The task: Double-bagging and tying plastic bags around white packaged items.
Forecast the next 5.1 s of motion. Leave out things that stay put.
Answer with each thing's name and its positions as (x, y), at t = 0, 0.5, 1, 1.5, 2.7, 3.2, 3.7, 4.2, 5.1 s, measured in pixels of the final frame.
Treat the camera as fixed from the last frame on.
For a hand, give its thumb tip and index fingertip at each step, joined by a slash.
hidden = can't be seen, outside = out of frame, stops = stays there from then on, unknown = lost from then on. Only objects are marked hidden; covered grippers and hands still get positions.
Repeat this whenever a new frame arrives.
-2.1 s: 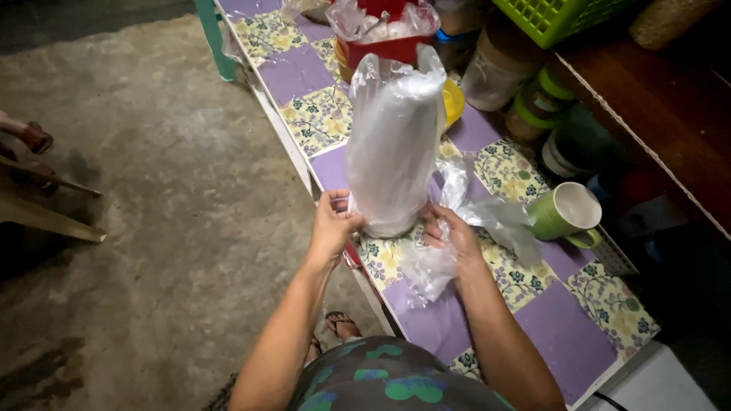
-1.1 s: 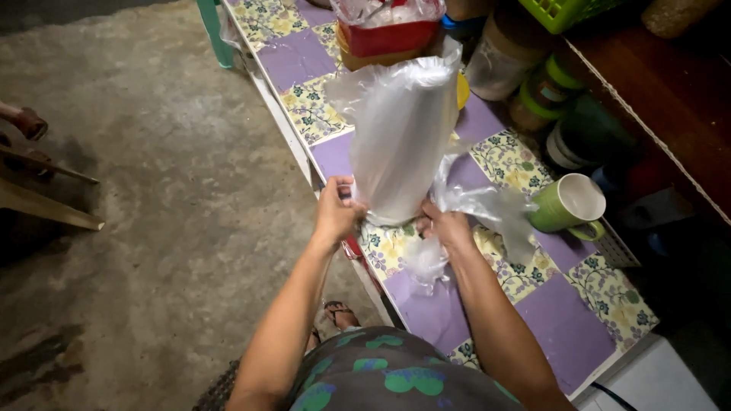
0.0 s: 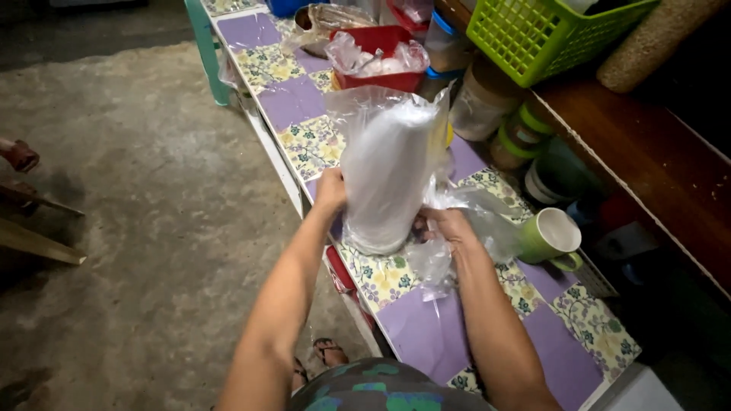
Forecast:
clear plastic bag: (388, 169) (387, 165) (392, 172) (381, 188) stops
clear plastic bag: hidden hidden hidden hidden hidden (245, 268) (255, 354) (273, 319) (240, 358)
bunch of crumpled clear plastic bags: (466, 225) (460, 229) (448, 243) (445, 231) (456, 250) (391, 246) (318, 279) (338, 277) (357, 282)
left hand: (361, 182)/(357, 178) (339, 193)/(336, 191) (349, 230)/(332, 205) (324, 214)/(304, 188) (288, 213)/(297, 165) (185, 293)/(183, 282) (212, 353)/(189, 340) (252, 355)/(229, 324) (219, 319)/(205, 317)
right hand: (420, 212)/(418, 212) (420, 227)/(415, 230) (406, 234)/(406, 236) (405, 231)/(408, 229) (398, 257)/(402, 238) (335, 296)/(347, 306) (278, 297)/(280, 297) (297, 299)/(288, 293) (305, 293)/(301, 273)

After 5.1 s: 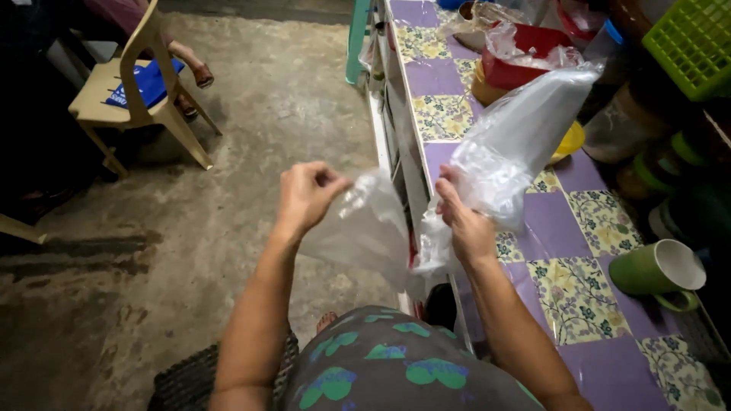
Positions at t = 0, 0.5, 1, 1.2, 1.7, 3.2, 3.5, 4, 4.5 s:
clear plastic bag: (360, 228) (366, 236) (372, 203) (394, 207) (464, 261) (507, 144) (510, 137) (505, 148) (507, 149)
bunch of crumpled clear plastic bags: (477, 196) (439, 221) (448, 224) (475, 226) (593, 220) (549, 226) (540, 232) (543, 235) (551, 225)
left hand: (358, 191)/(346, 188) (335, 190)/(337, 198) (392, 222)/(372, 196) (393, 243)/(385, 228) (436, 269)/(415, 246) (451, 167)/(453, 168) (450, 169)/(458, 172) (455, 196)/(449, 183) (451, 190)/(446, 176)
right hand: (433, 189)/(431, 178) (393, 221)/(393, 224) (419, 210)/(417, 211) (455, 210)/(444, 206) (535, 280)/(549, 240) (530, 192)/(523, 196) (531, 206)/(527, 211) (505, 224)/(505, 227) (507, 221)/(511, 212)

